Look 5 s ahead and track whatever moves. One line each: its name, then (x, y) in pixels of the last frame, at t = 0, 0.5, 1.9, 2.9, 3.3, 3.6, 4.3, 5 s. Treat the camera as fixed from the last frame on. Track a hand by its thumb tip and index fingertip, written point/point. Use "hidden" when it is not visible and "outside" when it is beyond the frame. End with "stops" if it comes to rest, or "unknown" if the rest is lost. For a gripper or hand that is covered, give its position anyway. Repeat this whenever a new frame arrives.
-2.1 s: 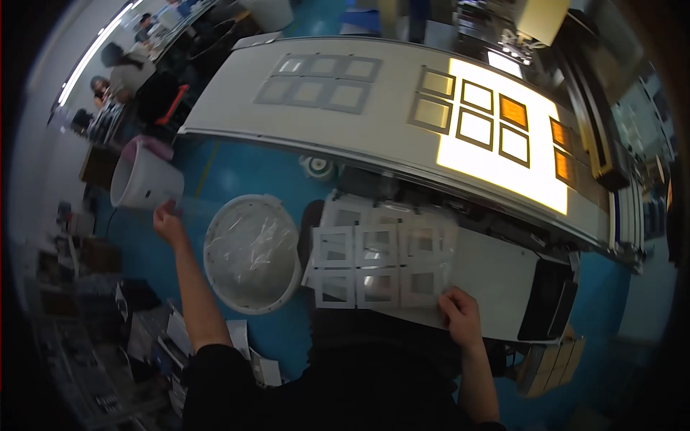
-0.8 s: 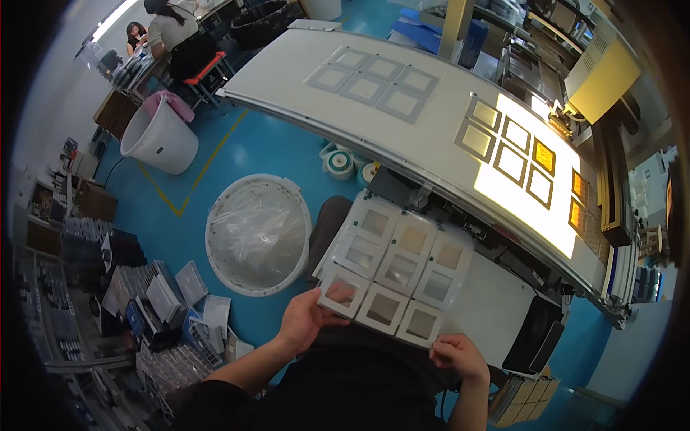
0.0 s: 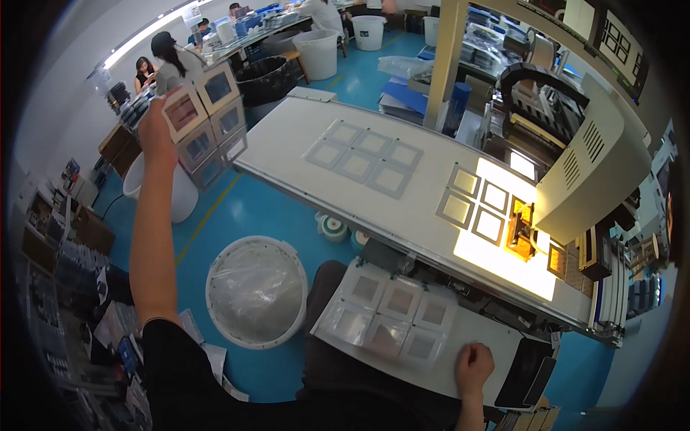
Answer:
six-window frame sheet: (207, 124) (270, 136) (303, 131) stops
left hand: (167, 98)/(181, 90) (231, 124)/(237, 121) (417, 374)/(436, 356) (419, 370)/(434, 359) (413, 372)/(439, 346) (410, 371)/(436, 349) (414, 371)/(427, 360) (415, 369)/(419, 363)

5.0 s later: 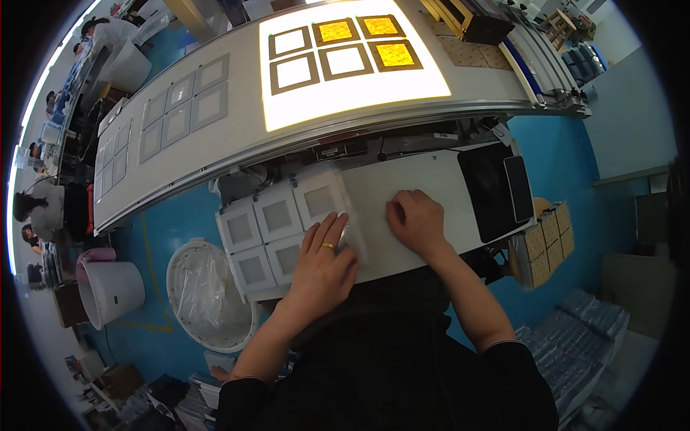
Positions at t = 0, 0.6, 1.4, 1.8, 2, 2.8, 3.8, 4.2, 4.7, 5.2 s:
six-window frame sheet: (286, 237) (286, 237) (286, 237) (276, 242) (280, 242) (280, 244) (271, 238) (267, 236) (274, 238) (275, 239)
clear plastic film: hidden (288, 231) (274, 226) (187, 262) (143, 295) (202, 286) hidden hidden hidden hidden
left hand: (355, 266)/(352, 260) (343, 248)/(341, 243) (258, 195)/(255, 197) (156, 267)/(159, 270) (122, 301)/(125, 294) (218, 279)/(221, 289) (212, 266)/(225, 257) (215, 255)/(222, 248) (216, 268)/(226, 265) (214, 267)/(228, 265)
right hand: (396, 205)/(401, 207) (364, 258)/(373, 257) (359, 250)/(366, 255) (358, 253)/(366, 259) (363, 251)/(372, 259) (370, 244)/(381, 255) (518, 137)/(515, 152) (566, 54)/(575, 62) (552, 58)/(565, 71) (552, 60)/(566, 72)

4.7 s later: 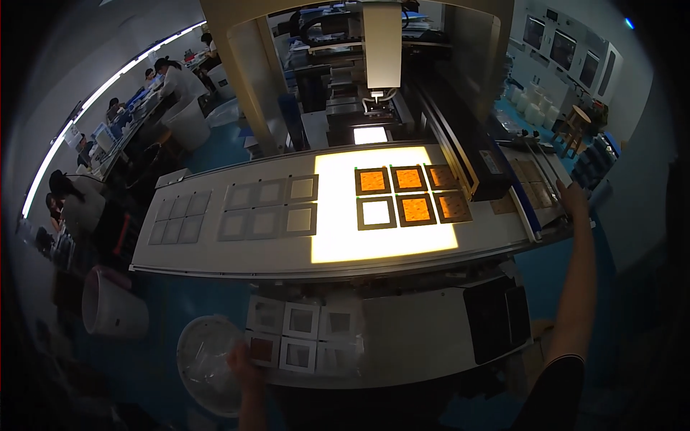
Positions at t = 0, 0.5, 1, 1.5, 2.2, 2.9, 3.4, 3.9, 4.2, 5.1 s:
six-window frame sheet: (299, 337) (299, 338) (302, 338) (301, 340) (291, 339) (281, 343) (287, 341) (280, 330) (282, 328) (276, 328)
frame sheet with brown adhesive squares: (526, 185) (526, 185) (526, 185) (526, 185) (526, 185) (540, 182) (617, 177) (612, 303) (565, 354) (541, 352)
left hand: (242, 346)/(251, 347) (241, 345)/(253, 347) (245, 344)/(252, 342) (242, 345)/(253, 347) (235, 347)/(236, 342) (231, 352)/(230, 346) (236, 345)/(246, 340) (237, 340)/(247, 334) stops
right hand: (559, 181)/(572, 188) (559, 183)/(572, 190) (559, 184)/(572, 190) (559, 184)/(570, 190) (567, 181)/(574, 188) (565, 200)/(575, 201) (644, 176)/(647, 178) (649, 280)/(648, 279) (600, 339)/(598, 338) (575, 348)/(576, 350)

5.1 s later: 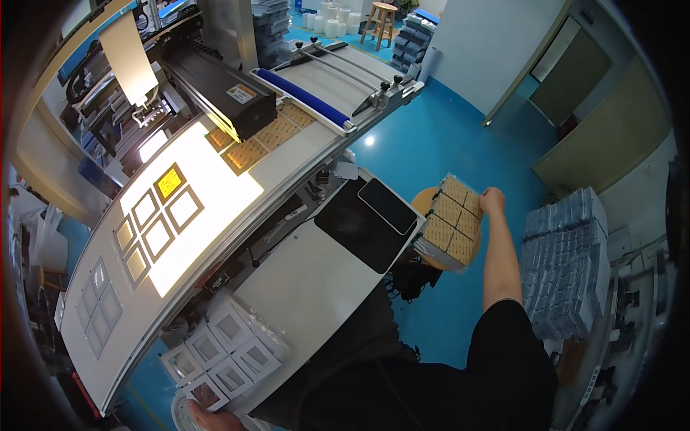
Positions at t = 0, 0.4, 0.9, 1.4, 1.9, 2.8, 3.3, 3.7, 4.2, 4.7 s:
six-window frame sheet: (218, 363) (217, 363) (218, 359) (217, 365) (216, 364) hidden hidden (86, 355) stops
right hand: (485, 196)/(487, 198) (435, 152)/(432, 151) unknown

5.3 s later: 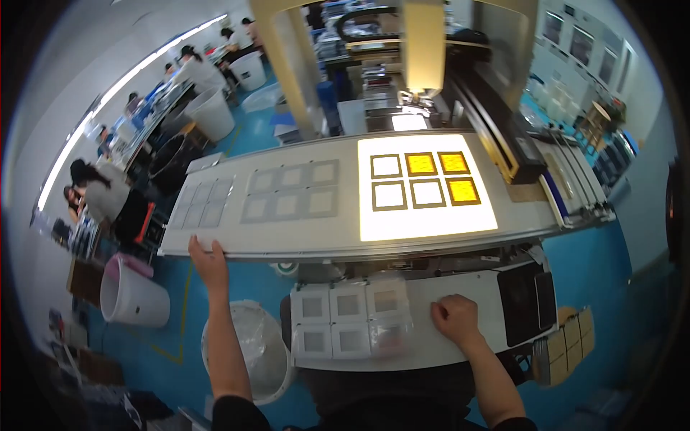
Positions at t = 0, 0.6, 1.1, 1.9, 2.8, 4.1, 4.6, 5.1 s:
left hand: (212, 247)/(194, 240) (405, 358)/(416, 330) (402, 358)/(416, 329) (414, 356)/(419, 330) (411, 352)/(405, 347) (399, 362)/(398, 351) (398, 365)/(400, 355) (393, 359)/(393, 357)
right hand: (435, 306)/(444, 313) (434, 307)/(441, 312) (435, 306)/(443, 313) (437, 306)/(446, 313) (435, 307)/(444, 313) (419, 345)/(416, 345) (418, 347)/(416, 347) (417, 350)/(416, 346)

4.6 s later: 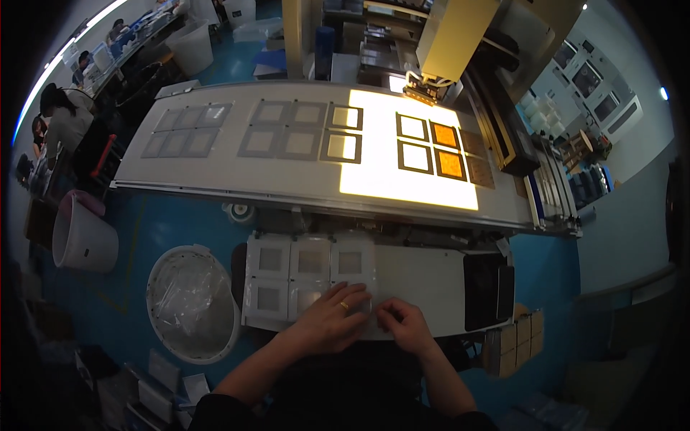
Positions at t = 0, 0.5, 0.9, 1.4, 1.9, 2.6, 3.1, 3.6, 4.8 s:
clear plastic film: hidden hidden hidden hidden hidden (313, 277) (316, 277) (317, 276) (193, 302)
left hand: (361, 330)/(366, 320) (357, 324)/(358, 321) (362, 332)/(359, 323) (361, 326)/(359, 321) (362, 322)/(363, 320) (364, 323)/(364, 319) (358, 307)/(357, 303) (365, 300)/(357, 297) (197, 305)/(195, 307)
right hand: (382, 313)/(379, 314) (382, 317)/(380, 312) (375, 318)/(371, 324) (372, 319)/(369, 323) (378, 324)/(374, 323) (373, 326)/(373, 322) (377, 320)/(376, 321) (372, 310)/(374, 320) (377, 309)/(382, 320)

